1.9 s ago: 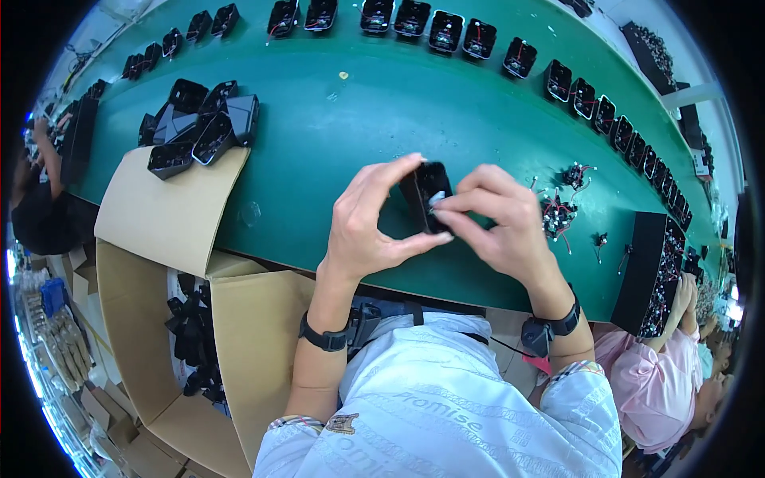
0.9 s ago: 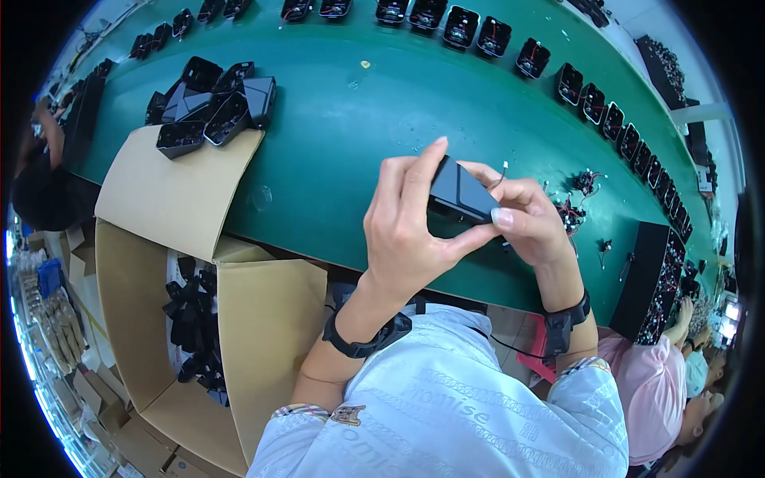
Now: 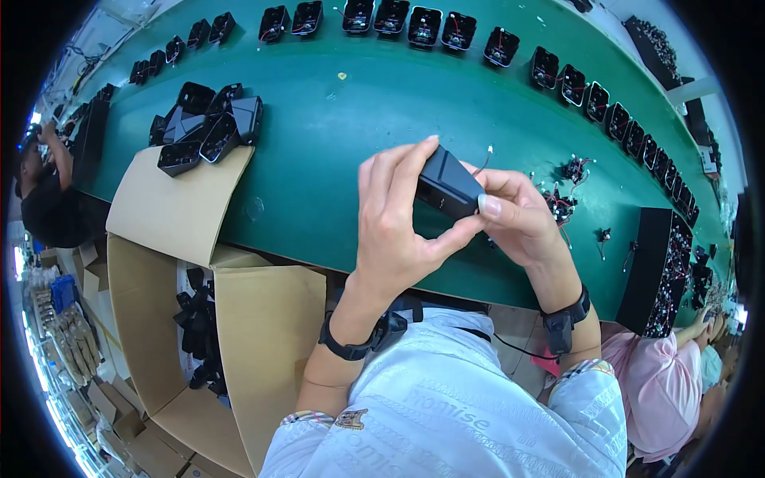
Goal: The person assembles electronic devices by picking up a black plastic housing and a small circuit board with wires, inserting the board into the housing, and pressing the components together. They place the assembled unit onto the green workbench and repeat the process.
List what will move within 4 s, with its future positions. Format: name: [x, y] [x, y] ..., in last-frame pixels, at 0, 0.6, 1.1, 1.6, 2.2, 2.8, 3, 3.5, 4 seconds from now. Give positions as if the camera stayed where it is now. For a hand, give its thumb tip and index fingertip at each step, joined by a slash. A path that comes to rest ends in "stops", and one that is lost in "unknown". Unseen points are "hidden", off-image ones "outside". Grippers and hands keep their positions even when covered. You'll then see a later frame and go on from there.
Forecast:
black plastic housing: [449, 184] [682, 144] [544, 17] outside [237, 27] [223, 30] stops
black plastic housing: [246, 118] [246, 118] [246, 118] [246, 118] [246, 118] [269, 107] [332, 119] [409, 170] [422, 210]
small circuit board with wires: [482, 167] [676, 140] hidden hidden hidden hidden hidden hidden hidden
tangle of wired circuit boards: [558, 207] [558, 207] [558, 207] [558, 207] [558, 207] [558, 207] [513, 201] [534, 216] [554, 202]
left hand: [467, 213]/[432, 136] [423, 203]/[417, 168] [442, 202]/[438, 175] [440, 203]/[433, 180] [441, 197]/[435, 174] [343, 126]/[304, 102] [397, 153]/[372, 117] [421, 201]/[426, 146] [433, 233]/[443, 190]
right hand: [486, 203]/[461, 200] [668, 164]/[674, 154] [540, 44]/[546, 33] [313, 2]/outside [244, 37]/[254, 14] [499, 218]/[519, 172] [496, 204]/[501, 181] [517, 233]/[520, 195] [500, 191]/[496, 169]

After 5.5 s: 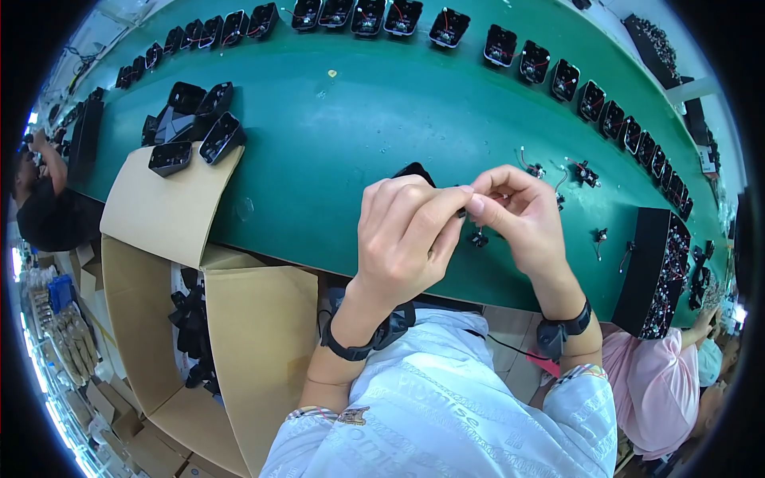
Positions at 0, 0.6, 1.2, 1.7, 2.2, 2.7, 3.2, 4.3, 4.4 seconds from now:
black plastic housing: [414, 179] [425, 207] [428, 222] [431, 229] [432, 226] [428, 218] [397, 201] [433, 237] [432, 238]
small circuit board with wires: [464, 209] [448, 213] [441, 234] [442, 244] [444, 247] [448, 232] [418, 218] [444, 255] [442, 260]
left hand: [449, 209]/[465, 193] [435, 234]/[428, 154] [441, 250]/[424, 166] [438, 260]/[432, 171] [437, 252]/[437, 171] [443, 221]/[437, 207] [416, 224]/[377, 159] [442, 295]/[433, 187] [442, 295]/[433, 188]
right hand: [466, 204]/[467, 193] [462, 213]/[462, 204] [456, 232]/[459, 221] [454, 247]/[458, 236] [458, 246]/[464, 238] [454, 224]/[456, 233] [427, 229]/[436, 220] [463, 265]/[465, 258] [463, 266]/[464, 259]

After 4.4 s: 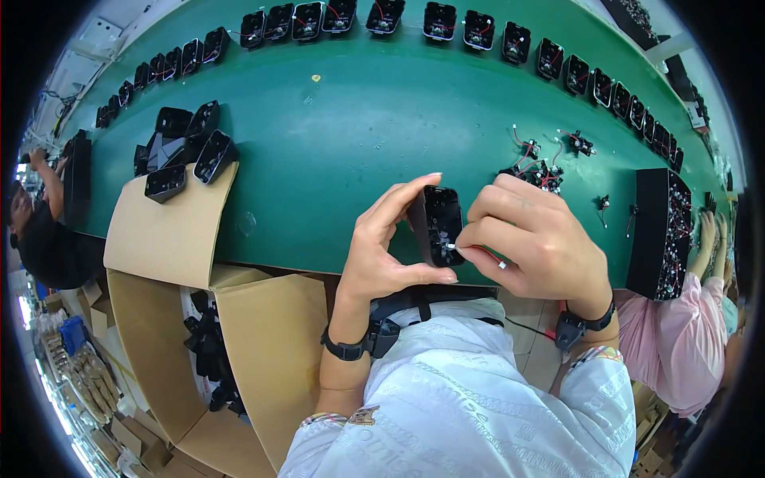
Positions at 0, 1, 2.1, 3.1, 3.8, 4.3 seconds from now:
black plastic housing: [438, 226] [428, 213] [439, 219] [427, 217] [422, 222] [475, 223]
small circuit board with wires: [451, 246] hidden hidden [435, 231] [426, 242] [508, 231]
left hand: [456, 282]/[432, 177] [458, 254]/[426, 168] [470, 259]/[440, 168] [450, 267]/[421, 171] [445, 284]/[412, 171] [508, 271]/[472, 164]
right hand: [473, 249]/[473, 241] [465, 229]/[466, 217] [469, 220]/[469, 212] [452, 234]/[446, 219] [451, 273]/[433, 241] [486, 271]/[483, 234]

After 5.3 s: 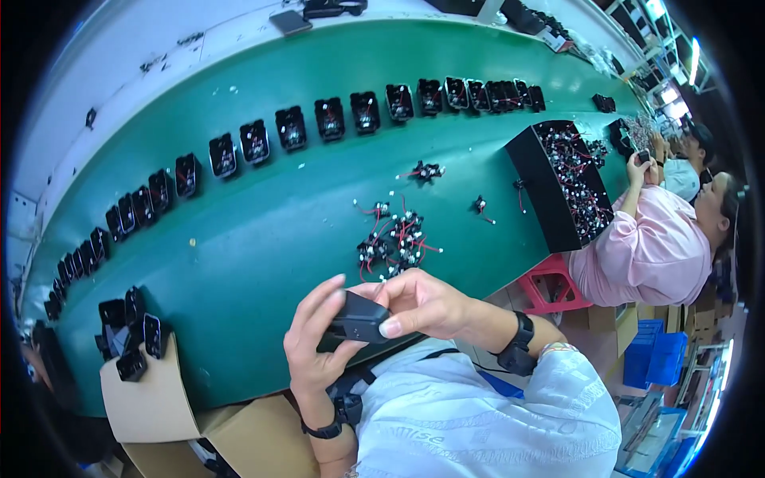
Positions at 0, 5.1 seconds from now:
black plastic housing: [155, 336] [141, 330]
left hand: [373, 338]/[347, 296] [155, 325]/[125, 321]
right hand: [389, 328]/[380, 320] [567, 270]/[587, 181]

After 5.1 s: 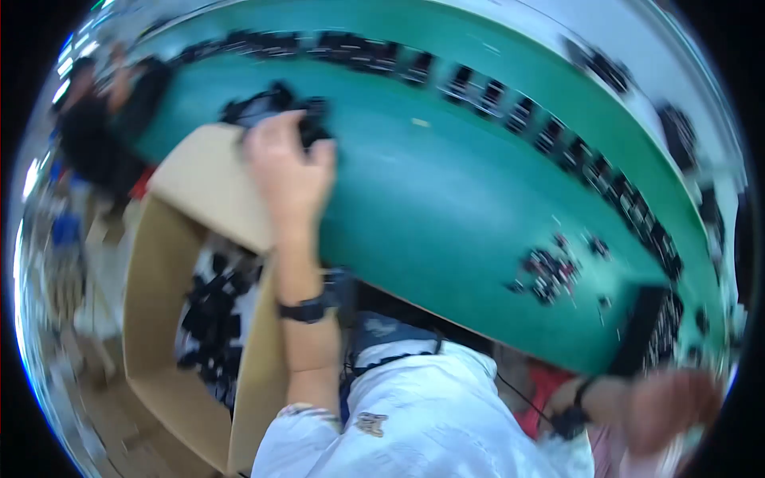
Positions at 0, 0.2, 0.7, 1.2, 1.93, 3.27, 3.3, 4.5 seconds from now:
black plastic housing: [311, 134] [310, 147] [440, 224] [453, 247] [452, 253] [453, 245] [456, 243] [473, 278]
small circuit board with wires: hidden hidden hidden [524, 263] [561, 237] [520, 218] [519, 221] [518, 286]
tangle of wired circuit boards: [549, 272] [549, 272] [549, 272] [542, 246] [536, 248] [548, 245] stops
left hand: [326, 144]/[303, 115] [330, 158]/[306, 124] [440, 245]/[456, 226] [462, 276]/[456, 252] [457, 272]/[469, 236] [454, 265]/[469, 217] [456, 265]/[471, 216] [467, 301]/[484, 243]
right hand: [662, 346]/[697, 304] [584, 294]/[588, 275] [539, 277]/[536, 253] [520, 280]/[533, 255] [572, 243]/[573, 228] [521, 230]/[505, 192] [519, 235]/[504, 195] [513, 289]/[523, 277]

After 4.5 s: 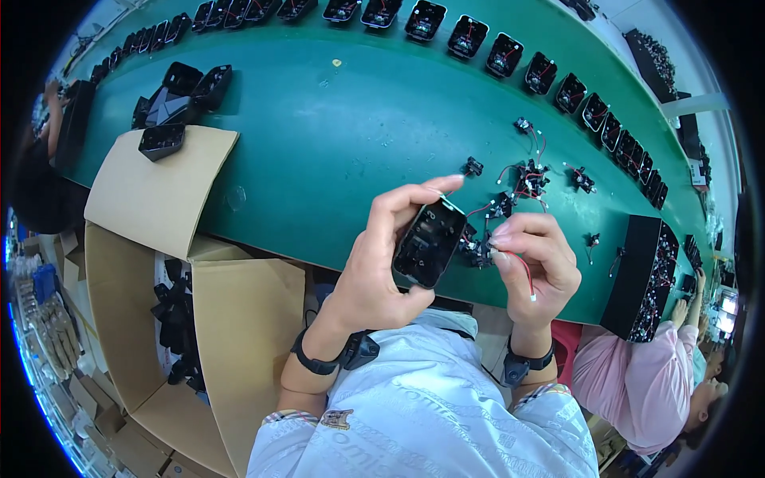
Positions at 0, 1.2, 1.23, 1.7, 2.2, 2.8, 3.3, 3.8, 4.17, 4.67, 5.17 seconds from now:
black plastic housing: [429, 243] [425, 259] [430, 260] [434, 258] [431, 270] [448, 238] [484, 235] [668, 172] [662, 195] [664, 197] hidden
small circuit board with wires: [490, 249] [472, 247] [469, 248] [463, 244] [446, 243] hidden hidden hidden hidden hidden hidden
left hand: [428, 270]/[437, 197] [436, 283]/[415, 238] [438, 284]/[419, 245] [437, 270]/[445, 256] [439, 287]/[428, 242] [435, 247]/[442, 215] [488, 227]/[435, 236] [381, 185]/[384, 196] [372, 179]/[374, 191] [391, 194]/[391, 191] [264, 117]/[246, 108]
right hand: [484, 253]/[496, 238] [473, 250]/[486, 250] [470, 249]/[484, 250] [465, 255]/[478, 255] [470, 261]/[470, 247] [448, 291]/[464, 259] [528, 266]/[466, 222] [661, 191]/[672, 189] [655, 210]/[668, 194] [675, 201]/[686, 193] [476, 267]/[490, 232]

